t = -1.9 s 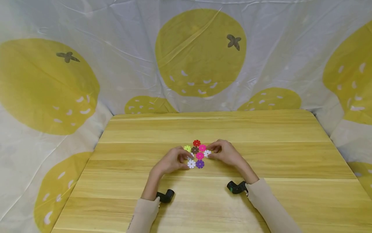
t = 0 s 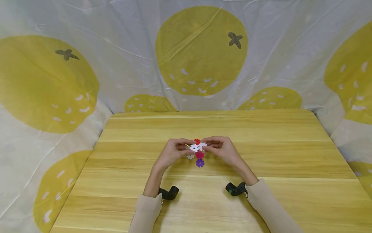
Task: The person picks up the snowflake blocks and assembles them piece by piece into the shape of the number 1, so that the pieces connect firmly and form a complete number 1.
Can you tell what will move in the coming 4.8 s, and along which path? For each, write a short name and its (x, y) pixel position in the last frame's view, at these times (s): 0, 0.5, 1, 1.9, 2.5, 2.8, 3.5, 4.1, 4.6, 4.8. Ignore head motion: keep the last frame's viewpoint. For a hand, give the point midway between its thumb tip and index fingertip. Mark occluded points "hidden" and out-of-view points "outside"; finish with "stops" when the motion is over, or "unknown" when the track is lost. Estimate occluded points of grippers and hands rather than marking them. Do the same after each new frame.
white snowflake block: (194, 148) (194, 147) (195, 146) (195, 146) (190, 148) (188, 146) (176, 144) (178, 144) (180, 145) (181, 145)
white snowflake block: (202, 146) (202, 145) (201, 146) (200, 146) (197, 148) (195, 147) (182, 145) (184, 145) (187, 146) (187, 146)
white snowflake block: (190, 156) (190, 156) (190, 156) (190, 156) (190, 156) (190, 156) (190, 156) (192, 158) (195, 148) (194, 147)
left hand: (191, 149) (190, 147) (191, 147) (191, 147) (194, 148) (192, 146) (180, 145) (180, 146) (183, 146) (183, 146)
right hand: (199, 145) (198, 145) (198, 145) (198, 144) (195, 146) (193, 145) (188, 155) (189, 158) (192, 148) (192, 147)

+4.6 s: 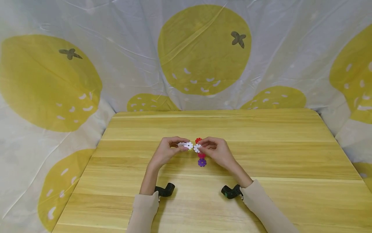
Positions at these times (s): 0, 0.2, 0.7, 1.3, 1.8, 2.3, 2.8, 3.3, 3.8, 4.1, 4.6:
white snowflake block: (189, 146) (189, 145) (190, 146) (191, 147) (192, 147) (192, 147) (191, 145) (192, 146) (191, 147) (188, 145) (181, 145)
white snowflake block: (197, 148) (197, 147) (196, 147) (197, 148) (197, 148) (198, 149) (197, 146) (197, 146) (197, 146) (195, 146) (187, 144)
left hand: (185, 146) (186, 146) (187, 147) (188, 147) (189, 148) (189, 148) (189, 147) (189, 144) (195, 147) (192, 146) (185, 145)
right hand: (194, 148) (194, 146) (194, 146) (195, 147) (195, 147) (195, 147) (196, 144) (196, 145) (196, 144) (198, 143) (203, 146)

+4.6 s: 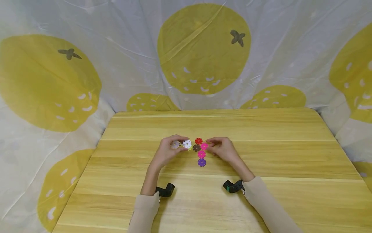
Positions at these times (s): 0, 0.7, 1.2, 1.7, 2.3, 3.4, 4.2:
pink snowflake block: (204, 146) (207, 148) (199, 144) (198, 143) (196, 146) (196, 146) (189, 145)
right hand: (203, 146) (203, 148) (197, 144) (195, 143) (194, 143) (194, 143) (199, 149)

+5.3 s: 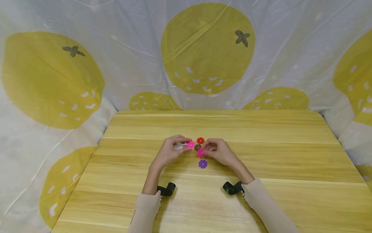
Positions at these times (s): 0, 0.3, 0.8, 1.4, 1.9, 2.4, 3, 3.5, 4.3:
white snowflake block: (184, 145) (185, 146) (185, 146) (187, 146) (186, 146) (185, 147) (184, 148) (185, 146) (175, 147)
pink snowflake block: (191, 145) (191, 146) (191, 146) (193, 146) (192, 146) (192, 147) (190, 148) (191, 145) (180, 146)
pink snowflake block: (201, 153) (199, 147) (198, 145) (198, 146) (197, 147) (197, 147) (196, 148) (196, 145) (186, 147)
right hand: (198, 152) (197, 146) (197, 143) (196, 144) (195, 145) (195, 145) (194, 146) (194, 142) (194, 147)

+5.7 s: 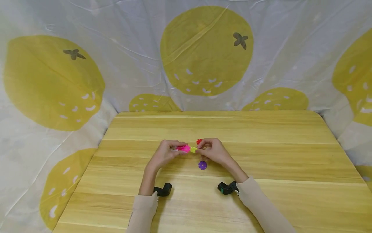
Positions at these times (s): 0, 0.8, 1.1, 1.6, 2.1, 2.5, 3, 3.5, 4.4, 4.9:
left hand: (183, 150) (184, 148) (185, 149) (187, 149) (186, 150) (186, 151) (187, 149) (191, 148) (184, 147) (184, 149)
right hand: (193, 151) (193, 146) (192, 146) (193, 147) (191, 148) (191, 148) (192, 146) (194, 144) (200, 149) (199, 157)

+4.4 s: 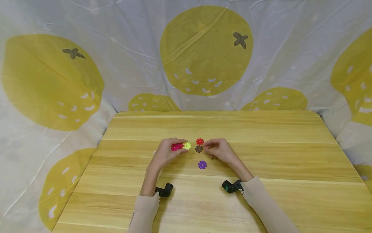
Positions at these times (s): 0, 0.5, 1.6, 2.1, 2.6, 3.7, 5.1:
purple snowflake block: (202, 164) (202, 164) (202, 157) (197, 149) stops
right hand: (200, 149) (199, 156) (198, 156) (194, 148) stops

